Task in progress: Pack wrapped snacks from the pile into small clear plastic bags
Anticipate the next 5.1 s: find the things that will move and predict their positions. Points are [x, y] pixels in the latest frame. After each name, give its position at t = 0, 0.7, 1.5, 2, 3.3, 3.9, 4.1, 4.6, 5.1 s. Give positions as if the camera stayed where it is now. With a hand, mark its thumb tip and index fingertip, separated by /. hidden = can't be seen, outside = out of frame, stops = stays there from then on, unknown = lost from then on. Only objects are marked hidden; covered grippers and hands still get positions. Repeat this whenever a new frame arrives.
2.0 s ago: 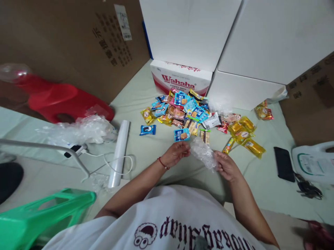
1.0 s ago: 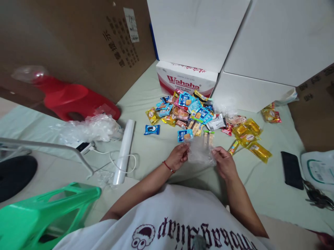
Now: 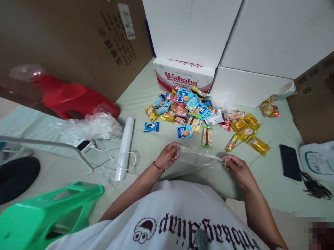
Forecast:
clear plastic wrap piece: [199, 156] [191, 151] [205, 163] [191, 160] [187, 164] [188, 161] [189, 163] [186, 170] [181, 168]
green-edged cracker packet: [207, 137] [207, 137] [207, 137] [207, 137] [190, 149] [186, 154] stops
green-edged cracker packet: [193, 124] [193, 124] [193, 124] [193, 124] [193, 124] [193, 124] [209, 124] [186, 152] [185, 156]
left hand: [182, 146]/[178, 149] [177, 153]/[174, 152] [195, 154]/[191, 157] [166, 153]/[165, 154] [181, 143]/[188, 134] [176, 150]/[180, 141] [177, 147]/[180, 140] [176, 150]/[180, 140] [164, 155]/[168, 146]
right hand: [225, 159]/[223, 160] [213, 150]/[214, 152] [228, 167]/[231, 159] [218, 159]/[218, 163] [197, 159]/[194, 147] [204, 130]/[202, 126] [212, 133]/[216, 123] [194, 158]/[194, 150] [191, 163]/[191, 151]

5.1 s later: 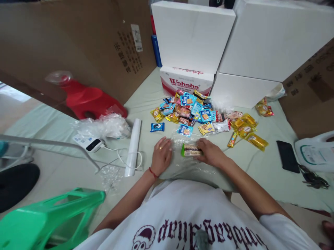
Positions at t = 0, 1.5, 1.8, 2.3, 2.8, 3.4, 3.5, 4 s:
clear plastic wrap piece: [188, 161] [195, 144] [191, 145] [190, 147] [180, 146] [194, 150] [194, 150] [193, 145]
green-edged cracker packet: [192, 153] [192, 153] [192, 153] [192, 153] [182, 147] [192, 151] [192, 151] [192, 146]
green-edged cracker packet: [191, 149] [191, 138] [191, 138] [191, 138] [182, 142] [191, 144] [192, 144] [191, 142]
left hand: [170, 150]/[174, 143] [177, 137]/[179, 143] [173, 137]/[174, 144] [174, 139]/[170, 136] [170, 140]/[170, 141] [187, 152]/[192, 151] [187, 152]/[190, 150] [189, 148]/[192, 147]
right hand: [196, 158]/[195, 147] [206, 136]/[207, 137] [194, 148]/[194, 147] [192, 135]/[192, 136] [189, 158]/[182, 154] [203, 148]/[202, 142] [205, 152]/[204, 147] [194, 139]/[192, 141]

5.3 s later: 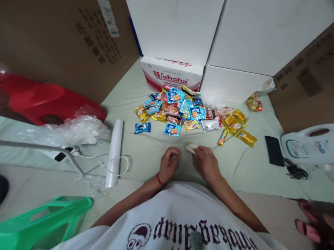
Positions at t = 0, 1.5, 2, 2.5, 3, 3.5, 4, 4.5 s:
clear plastic wrap piece: [191, 149] hidden [261, 105] stops
green-edged cracker packet: [190, 150] hidden [261, 106] stops
green-edged cracker packet: [192, 147] hidden [261, 103] stops
clear plastic wrap piece: hidden hidden [218, 92] [189, 135] [177, 138] [179, 140] [181, 140] [176, 143]
crumpled clear plastic piece: hidden hidden [225, 90] [199, 140] [211, 113] stops
left hand: [178, 158]/[179, 157] [156, 163]/[158, 162] [150, 163]/[154, 163] [184, 132]/[183, 136] [172, 131]/[171, 138] [174, 137]/[173, 140] [170, 138]/[170, 141] [168, 144]/[165, 144]

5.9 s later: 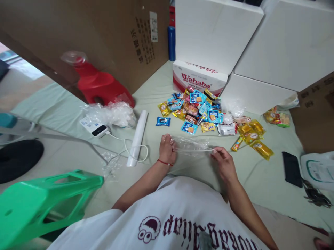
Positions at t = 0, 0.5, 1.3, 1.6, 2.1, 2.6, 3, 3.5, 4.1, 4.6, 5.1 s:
clear plastic wrap piece: [191, 147] [197, 150] [195, 152] [195, 152] [205, 154] [208, 155] [207, 156] [205, 154] [204, 154] [200, 155] [200, 156]
yellow snack packet with dark stripe: [208, 127] [208, 127] [208, 127] [208, 127] [208, 127] [205, 125] [212, 138] [202, 148] stops
red snack packet: [242, 120] [242, 120] [242, 120] [242, 120] [242, 120] [242, 120] [242, 120] [242, 120] [240, 121] [201, 139] [195, 150]
left hand: [171, 131]/[169, 138] [189, 150]/[185, 137] [187, 141]/[186, 146] [175, 139]/[176, 143] [194, 149]/[197, 144] [194, 153]/[196, 143] [193, 151]/[195, 141] [185, 146]/[190, 138] [187, 146]/[190, 138] [184, 143]/[187, 134] [176, 165]/[185, 160]

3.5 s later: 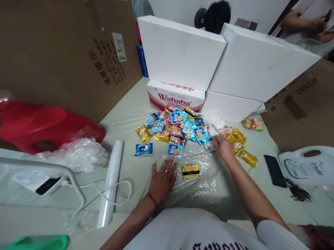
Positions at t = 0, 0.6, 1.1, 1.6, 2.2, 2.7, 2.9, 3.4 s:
clear plastic wrap piece: [197, 178] [196, 179] [192, 180] [193, 185] [193, 184] [190, 168] [189, 169] [183, 173]
red snack packet: [225, 131] [224, 131] [191, 160] [187, 171] [185, 175] stops
left hand: [175, 174]/[179, 162] [177, 173]/[179, 162] [173, 171]/[175, 158] [167, 206]/[177, 196] [168, 207]/[170, 207] [174, 165]/[172, 166] [174, 166]/[168, 153] [169, 167]/[169, 169]
right hand: [214, 140]/[212, 139] [230, 131]/[231, 131] [197, 166]/[190, 162] [201, 179]/[189, 180] [216, 201]/[210, 200] [205, 156]/[203, 153] [190, 159]/[189, 152] [190, 183]/[182, 176]

